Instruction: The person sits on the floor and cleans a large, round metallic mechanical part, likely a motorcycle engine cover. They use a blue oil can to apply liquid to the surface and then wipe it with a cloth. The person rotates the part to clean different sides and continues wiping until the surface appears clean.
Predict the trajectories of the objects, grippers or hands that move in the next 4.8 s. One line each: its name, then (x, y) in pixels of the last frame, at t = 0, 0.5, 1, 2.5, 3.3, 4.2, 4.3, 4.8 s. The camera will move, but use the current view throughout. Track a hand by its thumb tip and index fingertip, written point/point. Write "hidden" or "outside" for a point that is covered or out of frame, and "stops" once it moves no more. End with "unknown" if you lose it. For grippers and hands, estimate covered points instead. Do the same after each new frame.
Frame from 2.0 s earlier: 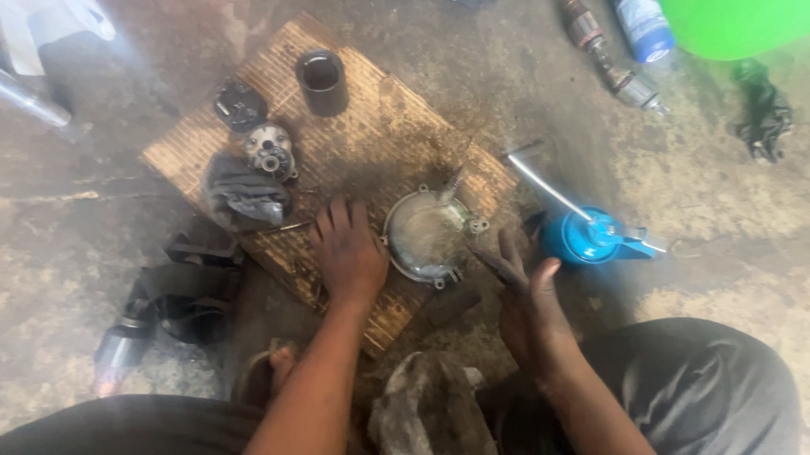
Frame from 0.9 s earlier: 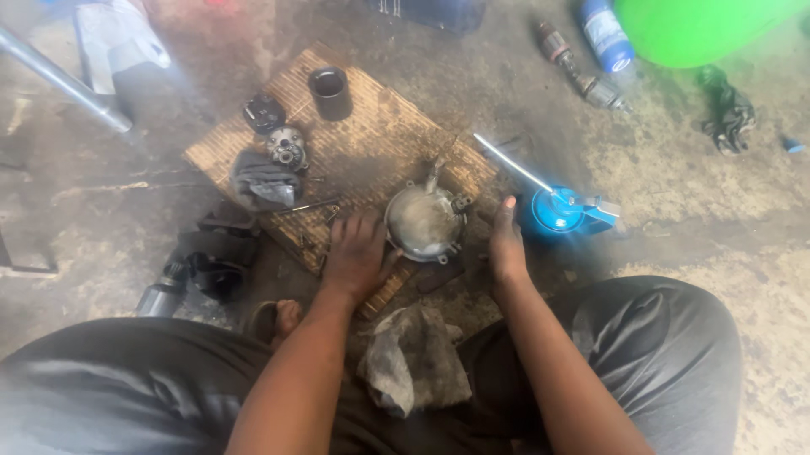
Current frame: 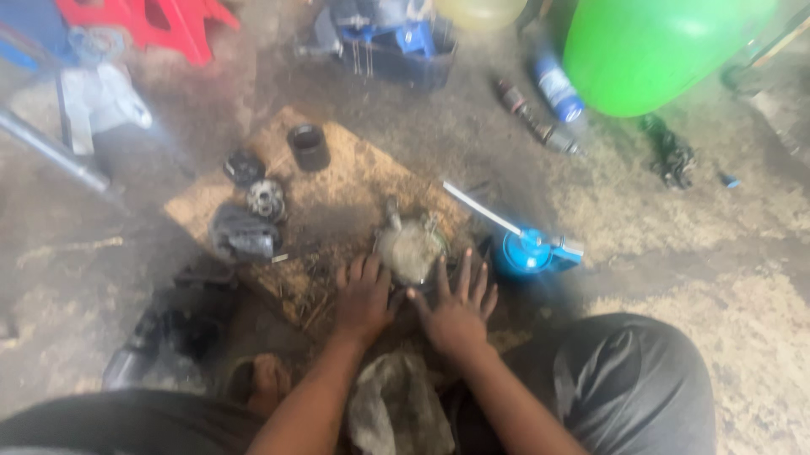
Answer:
left hand: (404, 291)/(386, 267) (399, 305)/(389, 275) (400, 304)/(391, 280) (397, 297)/(383, 283) (394, 297)/(383, 282) (382, 293)/(375, 284) (359, 264)/(356, 258) (289, 322)/(347, 296)
right hand: (410, 294)/(443, 256) (420, 285)/(450, 251) (415, 302)/(449, 266) (409, 274)/(450, 238) (401, 272)/(443, 235) (431, 261)/(432, 225) (480, 254)/(444, 244) (498, 254)/(444, 247)

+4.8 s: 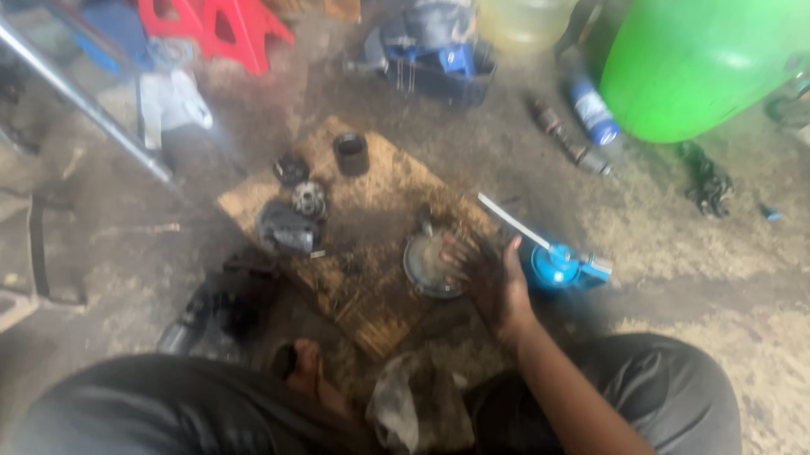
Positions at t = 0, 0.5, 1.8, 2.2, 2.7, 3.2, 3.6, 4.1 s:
round metal engine cover: (439, 263) (439, 263) (439, 237) (439, 243) (414, 217) (407, 223) stops
left hand: (331, 249)/(382, 237) (344, 240)/(362, 227) (415, 210)/(418, 165) (406, 206)/(409, 204) (389, 241)/(383, 242) (387, 249)/(378, 245) (390, 249)/(371, 230) (389, 252)/(361, 241)
right hand: (520, 235)/(465, 227) (528, 217)/(468, 208) (499, 220)/(514, 228) (460, 217)/(471, 201) (416, 266)/(425, 224) (409, 273)/(414, 233) (415, 257)/(428, 217) (420, 241)/(437, 198)

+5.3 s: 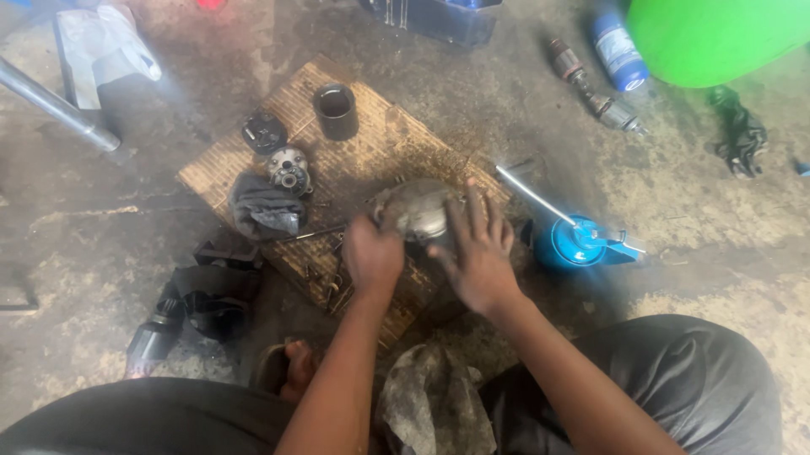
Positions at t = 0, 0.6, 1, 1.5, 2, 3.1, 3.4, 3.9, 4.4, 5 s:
round metal engine cover: (416, 210) (429, 209) (429, 223) (413, 224) (416, 218) (429, 193) (421, 177) (420, 168) (416, 172) (422, 175)
left hand: (394, 211)/(380, 226) (397, 209)/(383, 206) (406, 209)/(389, 207) (373, 210)/(380, 170) (371, 203)/(386, 177) (376, 178)/(366, 154) (366, 175)/(351, 147) (362, 162)/(346, 144) (367, 165)/(351, 144) (352, 163)/(349, 142)
right hand: (430, 249)/(448, 197) (437, 249)/(431, 235) (472, 219)/(489, 176) (425, 234)/(427, 203) (446, 215)/(444, 186) (503, 202)/(510, 182) (461, 213)/(462, 173) (431, 239)/(422, 201) (442, 227)/(440, 197) (476, 215)/(479, 187)

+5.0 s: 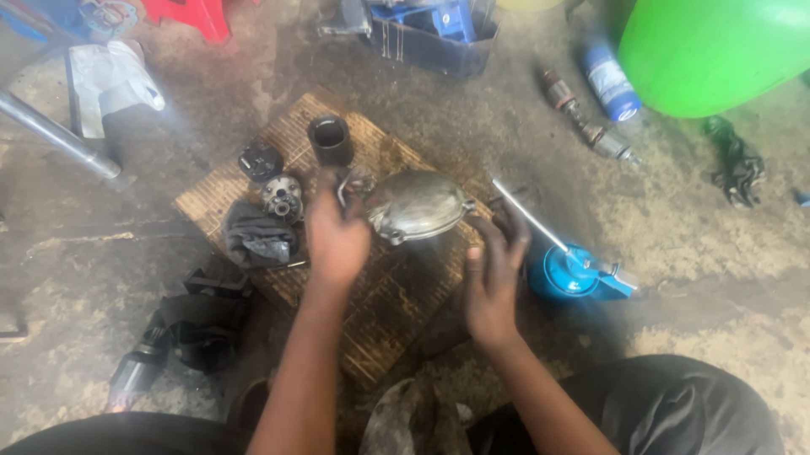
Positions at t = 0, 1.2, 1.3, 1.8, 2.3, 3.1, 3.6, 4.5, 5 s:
round metal engine cover: (419, 206) (420, 246) (429, 260) (429, 292) (411, 225) (414, 244) (410, 244) (434, 246) (423, 237)
left hand: (350, 195)/(347, 174) (343, 199)/(351, 168) (361, 198)/(372, 168) (388, 215)/(403, 184) (331, 170)/(331, 147) (325, 168)/(328, 153) (327, 173)/(339, 166) (348, 166)/(345, 166) (318, 153)/(341, 194)
right hand: (472, 246)/(475, 218) (538, 221)/(483, 192) (528, 227)/(476, 197) (500, 278)/(420, 236) (539, 268)/(480, 211) (557, 285)/(498, 261) (545, 299)/(469, 266) (550, 257)/(504, 226) (524, 299)/(499, 217)

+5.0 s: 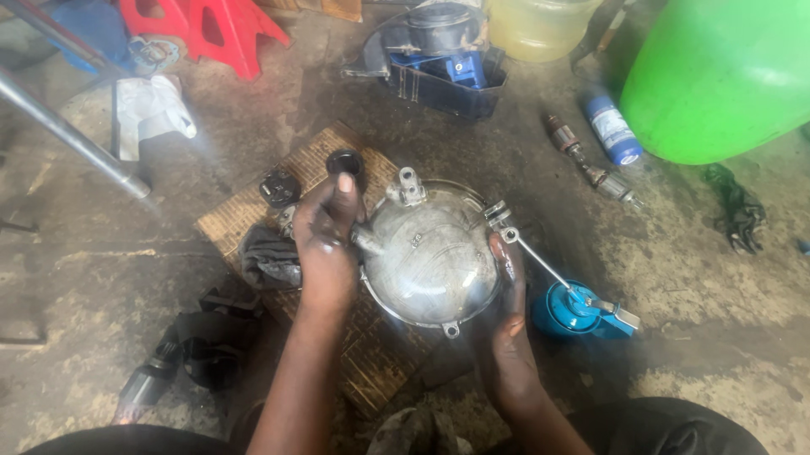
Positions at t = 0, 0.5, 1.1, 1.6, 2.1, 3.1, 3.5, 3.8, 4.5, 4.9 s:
round metal engine cover: (430, 257) (441, 254) (437, 232) (434, 234) (434, 232) (450, 242) (461, 240) (496, 239) (491, 244) (435, 222)
left hand: (344, 178)/(360, 215) (341, 183)/(364, 215) (336, 184)/(355, 218) (343, 191)/(352, 222) (346, 192)/(361, 221) (395, 202)/(396, 227) (406, 201)/(391, 239) (458, 216)/(444, 247) (454, 226)/(432, 253) (355, 196)/(350, 227)
right hand: (519, 317)/(500, 244) (510, 314)/(519, 238) (474, 324)/(499, 262) (535, 301)/(505, 248) (475, 306)/(487, 260) (537, 276)/(510, 215) (467, 313)/(461, 267) (479, 290)/(461, 242) (473, 299)/(450, 251) (497, 279)/(515, 242)

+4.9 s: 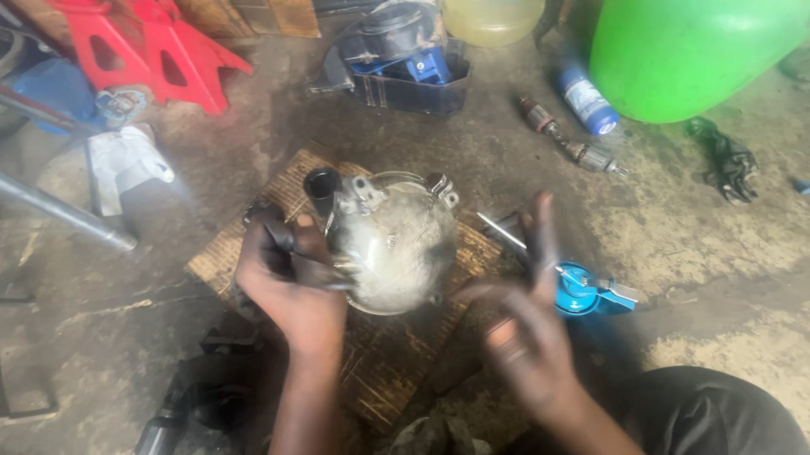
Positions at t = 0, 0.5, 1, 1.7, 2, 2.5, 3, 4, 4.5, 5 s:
round metal engine cover: (394, 244) (404, 250) (403, 251) (387, 247) (402, 259) (365, 244) (362, 242) (368, 249) (378, 279) (388, 287)
stained grey-beige wiping cloth: (438, 437) (438, 437) (438, 437) (438, 437) (438, 437) (456, 446) (471, 454) outside (598, 423) (653, 409)
left hand: (304, 232)/(304, 265) (303, 223)/(316, 230) (310, 229)/(324, 235) (288, 227)/(300, 241) (306, 221)/(311, 255) (261, 235)/(281, 244) (264, 235)/(267, 253) (271, 249)/(268, 269) (277, 230)/(295, 249) (302, 231)/(311, 257)
right hand: (474, 287)/(485, 248) (590, 252)/(510, 249) (442, 351)/(470, 260) (435, 331)/(462, 262) (448, 315)/(481, 255) (442, 403)/(437, 355) (513, 384)/(508, 389) (603, 434)/(594, 404) (645, 387)/(670, 379) outside

